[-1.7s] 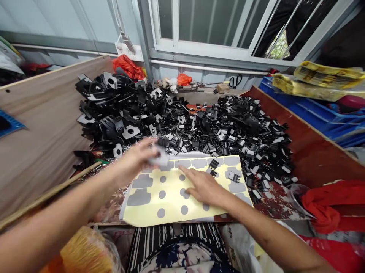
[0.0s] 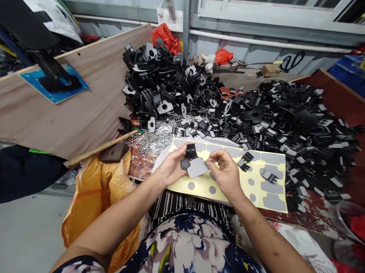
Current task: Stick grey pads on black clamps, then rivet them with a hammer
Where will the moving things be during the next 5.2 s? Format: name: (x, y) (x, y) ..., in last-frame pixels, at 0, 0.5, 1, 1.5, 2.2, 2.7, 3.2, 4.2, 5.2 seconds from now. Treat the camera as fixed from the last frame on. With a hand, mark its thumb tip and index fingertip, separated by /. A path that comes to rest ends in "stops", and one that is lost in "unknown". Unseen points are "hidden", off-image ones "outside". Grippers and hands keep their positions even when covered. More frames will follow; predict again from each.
black plastic clamp: (190, 155) (194, 155) (193, 154) (190, 158) (191, 160) (195, 76) hidden hidden hidden
black plastic clamp: hidden hidden hidden hidden hidden hidden (205, 134) (170, 160) (182, 159)
grey adhesive pad: (197, 167) (196, 164) (194, 164) (194, 170) (193, 170) (191, 87) hidden hidden hidden
grey adhesive pad: (175, 155) (175, 155) (175, 155) (175, 155) (175, 155) (175, 155) (179, 158) (190, 164) (187, 171)
left hand: (189, 146)/(193, 145) (191, 147)/(196, 147) (197, 155)/(195, 148) (199, 162)/(192, 151) (194, 164)/(191, 159) (189, 94)/(188, 90) (205, 144)/(204, 126) (178, 161)/(176, 149) (189, 165)/(183, 151)
right hand: (207, 161)/(210, 157) (206, 160)/(209, 158) (204, 161)/(205, 160) (200, 167)/(202, 159) (209, 176)/(207, 178) (234, 137)/(228, 129) (213, 138)/(213, 129) (199, 159)/(203, 152) (196, 167)/(195, 161)

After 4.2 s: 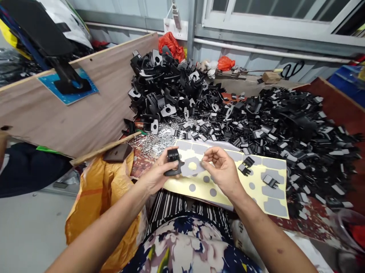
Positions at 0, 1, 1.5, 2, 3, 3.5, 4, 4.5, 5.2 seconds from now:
black plastic clamp: (173, 162) (184, 161) (182, 169) hidden hidden hidden hidden hidden hidden
black plastic clamp: hidden hidden hidden hidden hidden hidden (316, 122) (223, 165) (233, 173)
grey adhesive pad: (192, 166) (188, 173) (184, 181) hidden hidden hidden hidden hidden hidden
grey adhesive pad: (275, 207) (275, 207) (275, 207) (275, 207) (275, 207) (275, 207) (275, 207) (275, 207) (236, 191)
yellow backing sheet with grey dots: (225, 184) (225, 184) (228, 177) (186, 166) (171, 160) (173, 163) (171, 165) (180, 166) (180, 166)
left hand: (180, 163)/(179, 151) (191, 167)/(185, 153) (195, 177)/(187, 163) unknown
right hand: (201, 161)/(205, 155) (197, 169)/(197, 163) (204, 182)/(208, 167) (185, 185)/(186, 165) (299, 149)/(293, 146) (247, 114)/(240, 111) (319, 121)/(314, 121) (244, 185)/(238, 179) (259, 197)/(260, 193)

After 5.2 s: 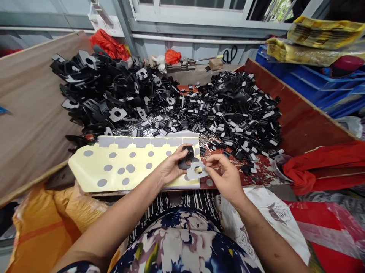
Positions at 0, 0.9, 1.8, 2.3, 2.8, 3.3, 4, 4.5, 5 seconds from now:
black plastic clamp: hidden hidden (242, 114) (184, 142) (188, 144) (188, 156) (187, 156) (180, 155) hidden
grey adhesive pad: (197, 170) (188, 171) hidden hidden hidden hidden hidden hidden hidden
grey adhesive pad: (186, 161) (186, 161) (186, 161) (186, 161) (183, 174) (189, 163) (190, 165) (183, 166) hidden
yellow backing sheet with grey dots: (136, 167) (136, 167) (136, 167) (136, 167) (136, 167) (136, 167) (136, 167) (134, 152) (139, 164)
left hand: (189, 151)/(191, 146) (194, 168)/(188, 153) (177, 130)/(172, 113) (190, 142)/(188, 138) (194, 144)/(190, 136) (184, 146)/(191, 146) (193, 161)/(187, 150) (188, 161)/(184, 149) unknown
right hand: (208, 168)/(207, 164) (196, 168)/(193, 167) (242, 119)/(242, 116) (195, 163)/(192, 166) (196, 179)/(192, 178) (200, 160)/(200, 158) (196, 163)/(194, 155) (196, 162)/(194, 156) (184, 177)/(181, 166)

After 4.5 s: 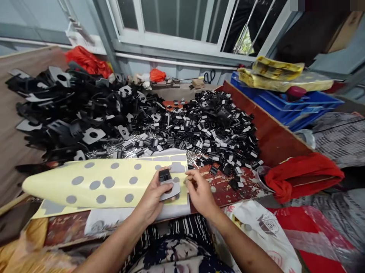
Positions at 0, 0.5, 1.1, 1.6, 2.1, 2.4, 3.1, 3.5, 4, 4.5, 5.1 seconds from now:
black plastic clamp: hidden hidden (223, 113) (162, 183) (173, 192) (173, 193) (152, 178) (153, 178) (151, 179) (156, 181) hidden
grey adhesive pad: (177, 168) (177, 168) (177, 168) (177, 168) (172, 168) (169, 169) (156, 188) (151, 190) (151, 193) (158, 195) hidden
yellow backing sheet with grey dots: (111, 182) (117, 194) (112, 193) (112, 193) (117, 184) (120, 177) (100, 196) (100, 196) (100, 196) (100, 196) (120, 193)
right hand: (184, 184)/(181, 177) (172, 203)/(168, 189) (226, 121)/(223, 119) (184, 171)/(178, 169) (182, 170)/(180, 170) (172, 166)/(167, 161) (169, 178)/(172, 172) (166, 178)/(167, 174) (168, 182)/(165, 176) (169, 184)/(172, 178) (150, 222)/(145, 194)

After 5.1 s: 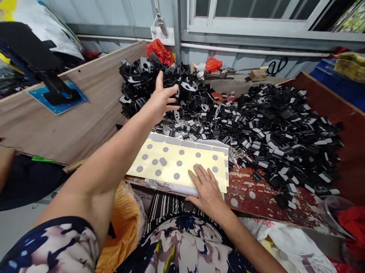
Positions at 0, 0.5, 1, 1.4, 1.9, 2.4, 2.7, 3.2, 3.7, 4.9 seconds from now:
yellow backing sheet with grey dots: (174, 164) (166, 169) (193, 211) outside (258, 246) (282, 263) (288, 263) (262, 245) (278, 248) (278, 248)
white printed plastic bag: (279, 244) (279, 244) (279, 244) (279, 244) outside outside outside outside (305, 267) (305, 267)
left hand: (177, 86)/(161, 71) (144, 178)/(160, 173) (187, 189)/(195, 184) (260, 233)/(277, 218) (245, 247)/(249, 253) (265, 249)/(266, 246) (271, 263)/(272, 257) outside/(283, 267) (202, 165)/(199, 159) (214, 172)/(208, 169)
right hand: (187, 196)/(188, 173) (195, 187)/(191, 189) (188, 219)/(204, 162) outside (257, 238)/(255, 234) (285, 262)/(275, 247) (280, 260)/(275, 258) (269, 257)/(265, 245) (283, 169)/(274, 167) (279, 136)/(281, 115)

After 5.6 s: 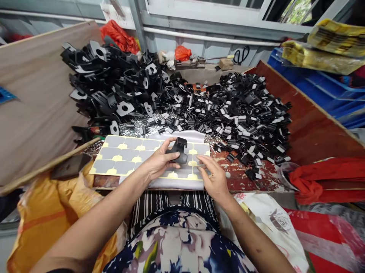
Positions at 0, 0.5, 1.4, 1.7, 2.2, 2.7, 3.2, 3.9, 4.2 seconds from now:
black plastic clamp: (179, 150) (138, 212) (145, 152) (142, 147) (183, 148) (182, 145) (183, 158) stops
grey adhesive pad: hidden hidden hidden hidden (180, 168) (167, 198) (187, 164) (185, 167) (185, 168)
full yellow sheet of grey pads: (148, 158) (158, 165) (165, 167) (144, 159) (147, 152) stops
left hand: (182, 155)/(178, 140) (148, 204)/(150, 202) (148, 165)/(159, 155) (154, 151)/(160, 146) (187, 150)/(188, 138) (188, 146)/(184, 137) (179, 149)/(186, 149) (178, 151)/(185, 150) (187, 161)/(184, 151)
right hand: (201, 166)/(193, 158) (196, 195)/(187, 191) outside/(184, 269) (191, 186)/(185, 188) (191, 169)/(185, 168) (185, 192)/(181, 184) (196, 161)/(200, 159) (195, 164)/(196, 163) (194, 165)/(194, 165)

